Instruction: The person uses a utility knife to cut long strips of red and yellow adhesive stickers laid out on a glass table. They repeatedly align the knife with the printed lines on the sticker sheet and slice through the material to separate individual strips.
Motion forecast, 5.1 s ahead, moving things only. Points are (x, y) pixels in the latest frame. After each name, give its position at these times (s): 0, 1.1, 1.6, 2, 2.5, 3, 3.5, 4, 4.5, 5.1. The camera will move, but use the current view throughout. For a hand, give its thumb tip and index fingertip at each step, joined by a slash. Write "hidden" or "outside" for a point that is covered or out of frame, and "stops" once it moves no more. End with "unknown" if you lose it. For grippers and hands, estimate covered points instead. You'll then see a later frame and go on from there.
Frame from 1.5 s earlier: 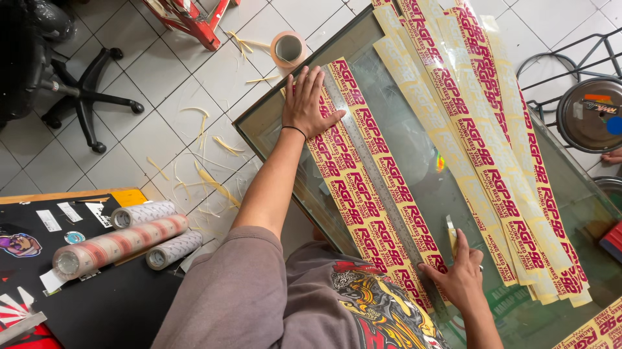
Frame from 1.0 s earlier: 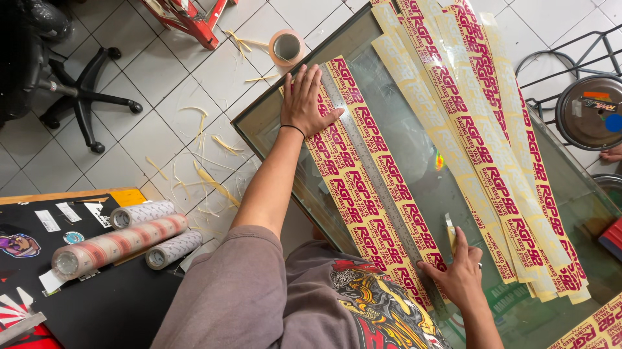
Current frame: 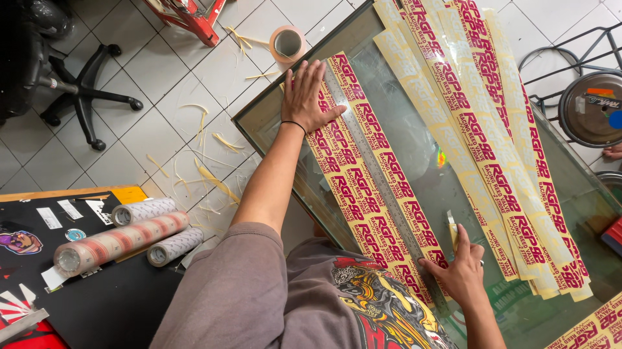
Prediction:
yellow utility knife: (453, 231) (453, 230) (453, 231) (453, 231) (452, 231) (461, 221) (344, 74) (342, 81) (366, 127) (364, 120)
left hand: (345, 108)/(323, 63) (345, 108)/(323, 64) (346, 109)/(322, 64) (345, 108)/(325, 67) (344, 107)/(324, 67) (356, 124)/(325, 67) (358, 124)/(326, 72) (356, 123)/(327, 70) (359, 124)/(328, 68) (376, 164)/(352, 119)
right hand: (422, 260)/(460, 225) (422, 260)/(461, 225) (422, 260)/(460, 225) (422, 260)/(459, 225) (421, 259)/(460, 225) (450, 229)/(464, 213) (344, 86)/(345, 84) (343, 95)/(346, 100) (371, 139)/(377, 149) (378, 139)/(381, 145)

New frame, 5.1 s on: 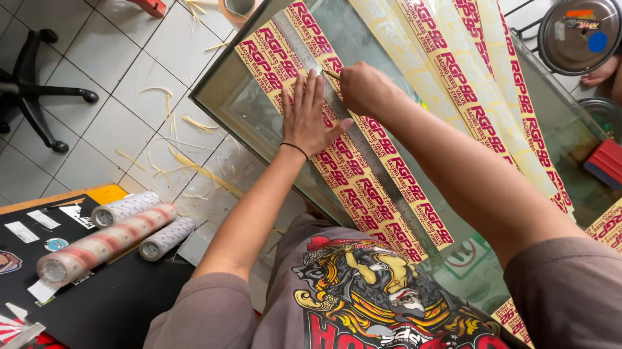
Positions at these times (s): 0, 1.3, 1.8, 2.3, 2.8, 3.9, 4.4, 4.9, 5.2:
yellow utility knife: (332, 75) (332, 75) (333, 75) (332, 75) (332, 76) (383, 161) (367, 120) (356, 96) (354, 93)
long steel ruler: (358, 141) (361, 143) (361, 143) (361, 143) (361, 144) (357, 142) (350, 120) (364, 136) (368, 136)
red and yellow sticker sheet: (346, 143) (346, 143) (346, 143) (346, 143) (346, 143) (346, 143) (328, 108) (316, 95) (312, 89)
left hand: (352, 121)/(320, 76) (358, 133)/(321, 78) (359, 133)/(321, 78) (359, 133)/(321, 78) (359, 134)/(322, 78) (360, 135)/(321, 79) (368, 147)/(334, 96) (370, 141)/(336, 100) (376, 149)/(338, 96)
right hand: (351, 94)/(355, 100) (350, 91)/(353, 100) (348, 89)/(352, 99) (349, 91)/(352, 100) (348, 91)/(353, 101) (390, 174)/(395, 182) (375, 141)/(377, 138) (367, 113)/(371, 118) (371, 113)/(371, 117)

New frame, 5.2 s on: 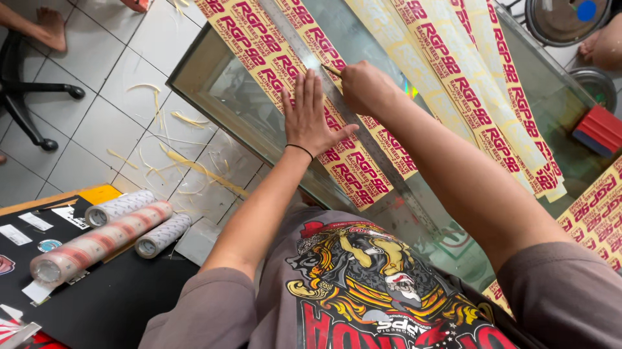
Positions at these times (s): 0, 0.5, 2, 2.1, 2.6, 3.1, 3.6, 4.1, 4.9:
yellow utility knife: (333, 71) (333, 70) (362, 120) (372, 134) (371, 122) (370, 122) (371, 123) (371, 123) (374, 130)
long steel ruler: (350, 114) (354, 121) (349, 118) (349, 117) (369, 143) (374, 148) stops
left hand: (358, 127)/(316, 74) (360, 126)/(318, 74) (360, 126)/(317, 74) (359, 126)/(316, 74) (380, 158)/(345, 110) (383, 161)/(345, 110) stops
right hand: (351, 90)/(352, 95) (352, 86)/(356, 97) (363, 132)/(373, 137) (375, 147)/(382, 149) (388, 139)/(387, 145) (390, 141)/(391, 145) (388, 140)/(391, 145) (389, 143)/(393, 146) (383, 143)/(381, 145)

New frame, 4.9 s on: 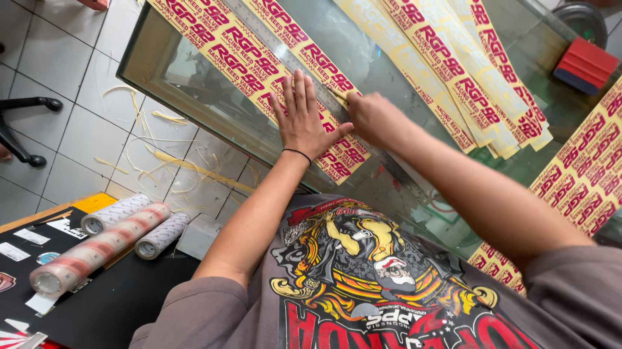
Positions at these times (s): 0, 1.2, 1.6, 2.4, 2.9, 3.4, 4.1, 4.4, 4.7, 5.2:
yellow utility knife: (339, 95) (376, 123) (373, 116) (366, 113) (432, 114) (523, 128) (390, 160) (398, 166) (383, 173) (401, 173)
long steel ruler: (343, 115) (335, 130) (327, 131) (320, 133) (330, 140) (330, 140) (309, 120) (313, 135) (319, 138) (337, 136)
red and yellow sticker sheet: (264, 64) (254, 50) (259, 56) (256, 63) (248, 78) (248, 78) (265, 76) (271, 74) (285, 84) (302, 103)
narrow red and yellow sticker strip: hidden hidden (281, 28) (284, 31) (321, 43) (381, 11) outside stops
left hand: (355, 128)/(309, 79) (351, 150)/(301, 104) (352, 156)/(300, 109) (349, 156)/(302, 111) (299, 80)/(329, 86) outside (278, 119)/(253, 96) (293, 127)/(265, 100) (311, 136)/(284, 112) (340, 163)/(314, 136)
right hand: (350, 107)/(351, 111) (365, 141)/(387, 119) (365, 142)/(382, 128) (359, 138)/(370, 132) (411, 140)/(411, 138) (489, 141)/(491, 146) (386, 185)/(398, 182) (384, 189)/(400, 183) (382, 193)/(394, 189) (395, 190)/(401, 175)

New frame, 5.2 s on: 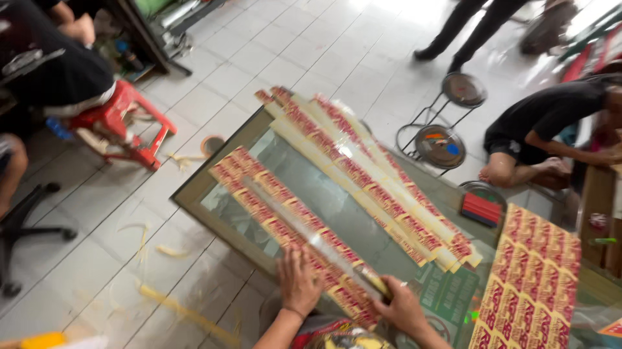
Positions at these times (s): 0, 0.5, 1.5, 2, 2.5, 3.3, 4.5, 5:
yellow utility knife: (375, 282) (352, 265) (363, 241) stops
long steel ruler: (322, 243) (304, 230) (295, 218) stops
left hand: (324, 270)/(305, 247) (265, 197)/(249, 184) (256, 182)/(236, 161) (258, 181)/(236, 161) (258, 181)/(236, 161) (260, 180)/(233, 159) (259, 181)/(237, 161) (259, 181)/(237, 162)
right hand: (372, 298)/(375, 284) (348, 278)/(356, 267) (350, 274)/(369, 235) stops

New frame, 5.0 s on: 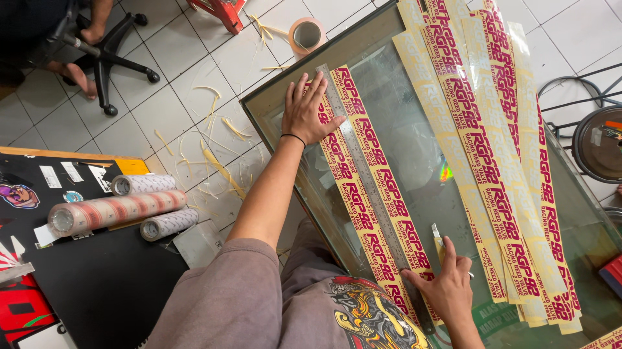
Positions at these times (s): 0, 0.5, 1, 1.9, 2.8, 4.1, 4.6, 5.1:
yellow utility knife: (438, 242) (439, 244) (439, 243) (438, 243) (358, 99) (372, 154) (364, 110) (364, 110)
long steel ruler: (372, 194) (374, 193) (374, 193) (373, 193) (372, 190) (374, 200) (372, 161) (374, 167)
red and yellow sticker sheet: (372, 198) (373, 197) (373, 197) (372, 196) (370, 193) (369, 192) (366, 151) (369, 157)
left hand: (344, 118)/(326, 79) (344, 118)/(327, 79) (345, 118)/(327, 78) (344, 119)/(326, 79) (351, 133)/(328, 81) (378, 197)/(354, 147) (373, 164)/(351, 113) (376, 170)/(354, 118)
right hand: (403, 274)/(447, 238) (404, 274)/(447, 237) (404, 273)/(447, 238) (403, 273)/(447, 238) (361, 115)/(362, 117) (375, 177)/(378, 172) (379, 138)/(374, 138) (381, 130)/(377, 137)

